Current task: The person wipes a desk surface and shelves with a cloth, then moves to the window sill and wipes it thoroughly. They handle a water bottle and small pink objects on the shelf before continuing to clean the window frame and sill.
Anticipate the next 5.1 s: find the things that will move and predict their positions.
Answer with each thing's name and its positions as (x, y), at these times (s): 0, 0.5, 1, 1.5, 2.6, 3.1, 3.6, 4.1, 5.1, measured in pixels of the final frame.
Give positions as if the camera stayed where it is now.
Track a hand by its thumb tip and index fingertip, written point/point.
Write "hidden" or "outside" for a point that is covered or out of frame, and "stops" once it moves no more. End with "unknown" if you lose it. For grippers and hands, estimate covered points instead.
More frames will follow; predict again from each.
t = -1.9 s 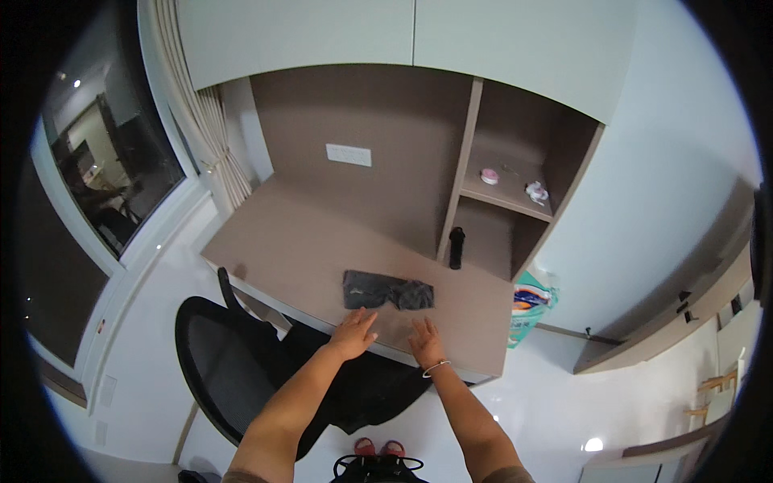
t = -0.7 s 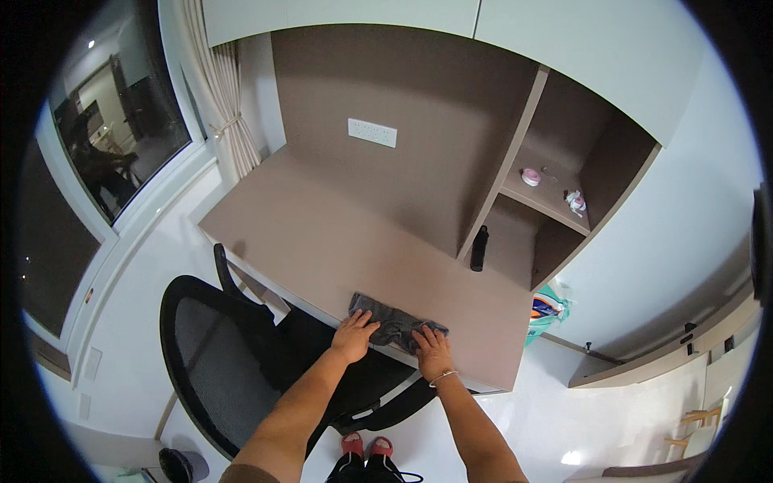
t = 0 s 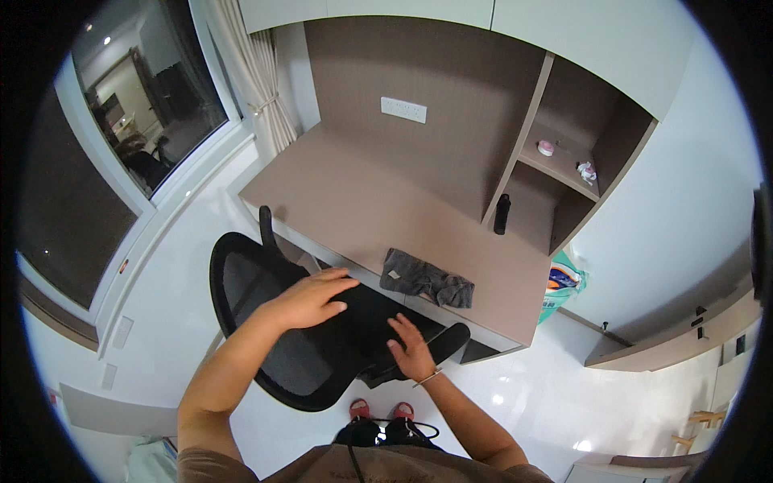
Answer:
black office chair: (332, 332) (314, 322) (287, 324) (282, 334) (215, 461) (209, 476) outside (239, 400) (239, 400)
left hand: (342, 307)/(356, 279) (251, 261)/(255, 241) (236, 340)/(243, 317) (240, 341)/(242, 332) (164, 478)/(161, 471) (148, 482)/(147, 479) (151, 478)/(147, 470) (322, 446)/(330, 433) (414, 309)/(420, 281)
right hand: (390, 343)/(392, 320) (348, 383)/(352, 374) (293, 400)/(297, 373) (296, 399)/(299, 381) outside outside outside (375, 443)/(372, 417) (424, 313)/(432, 293)

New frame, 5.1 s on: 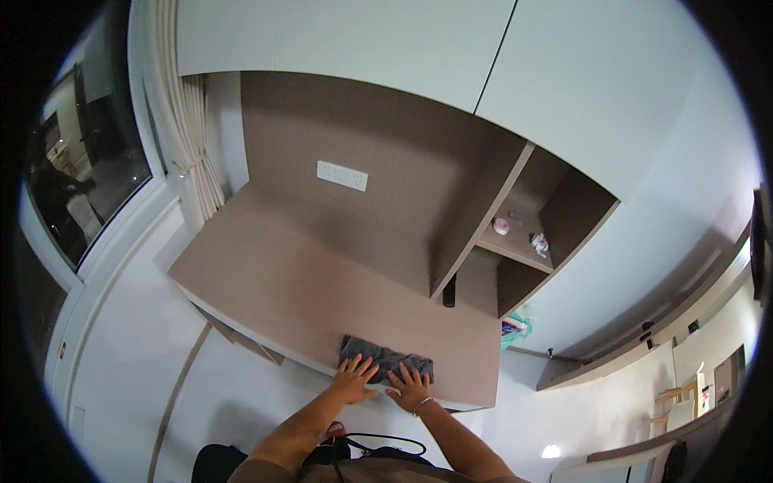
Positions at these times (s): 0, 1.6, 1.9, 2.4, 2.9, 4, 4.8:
dark grey cleaning cloth: (386, 360) (313, 315) (328, 308) (337, 321) (331, 329) (405, 245) (378, 259)
left hand: (376, 391)/(376, 362) (297, 347)/(304, 322) (313, 338)/(319, 316) (319, 351)/(328, 329) (315, 360)/(325, 335) (398, 269)/(397, 254) (367, 284)/(369, 268)
right hand: (386, 392)/(389, 371) (317, 355)/(327, 340) (333, 335)/(343, 327) (339, 350)/(351, 339) (330, 365)/(344, 347) (414, 264)/(419, 261) (388, 288)/(396, 281)

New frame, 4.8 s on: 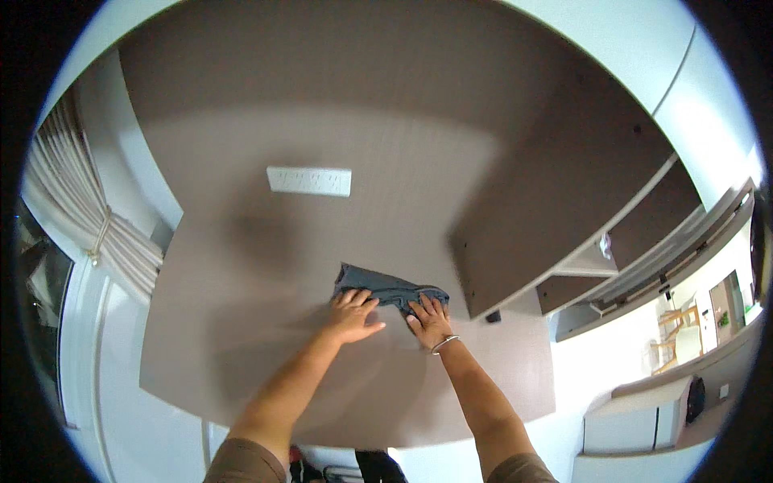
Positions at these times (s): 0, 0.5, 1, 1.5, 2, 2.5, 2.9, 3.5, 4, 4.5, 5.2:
dark grey cleaning cloth: (390, 289) (328, 386) (308, 405) (309, 355) (317, 275) (322, 230) (277, 279) (230, 394) (239, 285) (235, 285) (228, 223)
left hand: (383, 323)/(376, 296) (308, 431)/(307, 393) (290, 445)/(287, 405) (302, 392)/(296, 357) (316, 306)/(301, 279) (319, 248)/(309, 226) (271, 308)/(263, 280) (224, 427)/(219, 393) (235, 313)/(229, 286) (229, 314)/(224, 287) (224, 233)/(221, 218)
right hand: (409, 316)/(413, 299) (349, 421)/(354, 398) (328, 444)/(331, 422) (319, 382)/(330, 357) (333, 298)/(345, 281) (337, 239)/(347, 229) (290, 303)/(303, 285) (250, 431)/(254, 408) (251, 307)/(265, 288) (252, 313)/(261, 292) (241, 235)/(252, 225)

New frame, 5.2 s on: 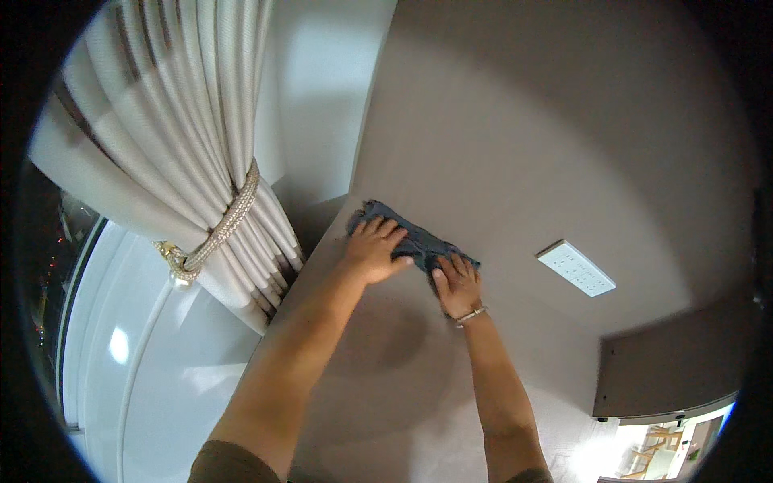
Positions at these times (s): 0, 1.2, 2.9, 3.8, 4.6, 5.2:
dark grey cleaning cloth: (414, 243) (303, 396) (318, 433) (377, 469) (505, 452) (500, 439)
left hand: (409, 258)/(401, 229) (281, 423)/(275, 389) (271, 423)/(277, 402) unknown
right hand: (435, 272)/(442, 257) (325, 433)/(331, 407) (379, 460)/(385, 446) outside/(397, 471) (499, 477)/(514, 459) (508, 455)/(515, 434)

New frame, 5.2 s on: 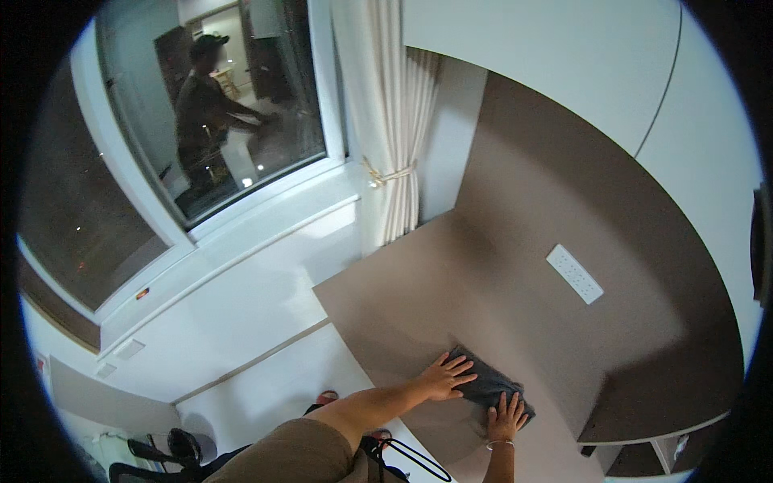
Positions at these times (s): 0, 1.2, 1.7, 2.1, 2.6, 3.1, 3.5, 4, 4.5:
dark grey cleaning cloth: (488, 385) (449, 377) (460, 368) (464, 359) (464, 338) (455, 345) (458, 343) (449, 324) (433, 334)
left hand: (461, 397)/(477, 377) (421, 342)/(420, 337) (421, 323)/(420, 319) (424, 307)/(425, 304) (438, 311)/(438, 309) (434, 330)/(438, 329) (434, 326)/(440, 326) (413, 314)/(419, 311) (404, 322)/(401, 314)
right hand: (489, 408)/(502, 396) (503, 396)/(506, 392) (512, 392)/(511, 391) (523, 379)/(522, 378) (499, 352)/(498, 352) (480, 358)/(481, 354) (489, 357)/(488, 352) (479, 326)/(475, 321) (459, 342)/(461, 337)

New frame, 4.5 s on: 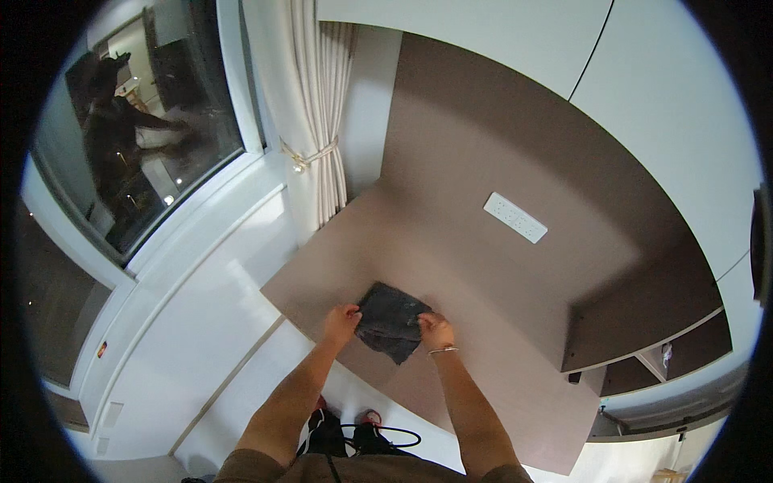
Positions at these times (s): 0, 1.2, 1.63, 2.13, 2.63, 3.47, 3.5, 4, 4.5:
dark grey cleaning cloth: (390, 321) (313, 344) (210, 251) (208, 246) (255, 197) (279, 192) (276, 194) (198, 259) (242, 211)
left hand: (356, 316)/(351, 308) (297, 352)/(300, 338) (202, 274)/(194, 256) (209, 269)/(199, 253) (251, 212)/(246, 201) (273, 212)/(271, 200) (270, 214)/(269, 202) (198, 288)/(191, 272) (240, 224)/(232, 216)
right hand: (419, 323)/(420, 317) (332, 357)/(325, 345) (238, 251)/(223, 239) (214, 258)/(207, 244) (263, 201)/(257, 190) (287, 200)/(286, 185) (284, 203)/(283, 188) (204, 267)/(200, 251) (253, 216)/(249, 201)

